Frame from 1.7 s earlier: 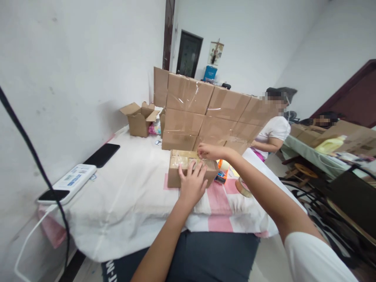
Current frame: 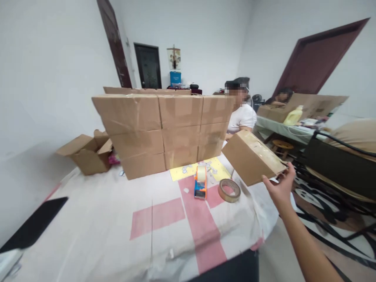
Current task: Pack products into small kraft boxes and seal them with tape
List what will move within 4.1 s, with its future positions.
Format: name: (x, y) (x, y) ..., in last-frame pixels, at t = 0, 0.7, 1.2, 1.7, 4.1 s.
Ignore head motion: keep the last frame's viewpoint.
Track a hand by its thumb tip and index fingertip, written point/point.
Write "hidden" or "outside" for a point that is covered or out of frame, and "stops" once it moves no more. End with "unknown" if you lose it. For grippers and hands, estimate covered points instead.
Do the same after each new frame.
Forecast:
small taped kraft box: (254, 157) (236, 151) stops
small kraft box with worn flaps: (89, 154) (89, 154) (89, 154) (89, 154) (62, 148)
right hand: (260, 176)/(288, 162) (228, 156)/(242, 146) (107, 172)/(107, 164) (109, 160)/(110, 156) unknown

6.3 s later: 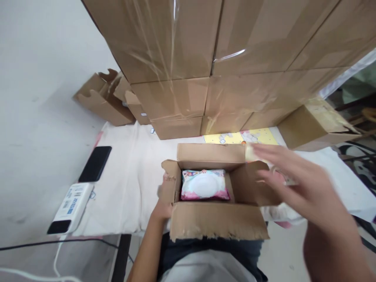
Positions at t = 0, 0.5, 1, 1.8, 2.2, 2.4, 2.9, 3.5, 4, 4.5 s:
small kraft box with worn flaps: hidden (216, 178) (214, 181) (216, 189) (213, 190) (214, 190) (209, 190) (221, 207) (217, 201) (219, 207)
orange and blue tape dispenser: (249, 152) (249, 152) (249, 152) (249, 152) (249, 152) (249, 152) (245, 161) (251, 165) stops
right hand: (251, 172)/(242, 155) (265, 193)/(241, 182) (271, 215)/(239, 188) (258, 187)/(242, 178) (259, 185)/(242, 179) (260, 187)/(244, 177) (249, 161)/(247, 157) (260, 168)/(256, 163) (261, 168)/(256, 163) (263, 168)/(259, 163)

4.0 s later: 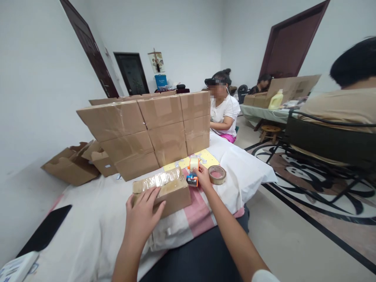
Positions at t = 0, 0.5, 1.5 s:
left hand: (160, 200)/(160, 188) (161, 200)/(160, 189) (182, 202)/(184, 194)

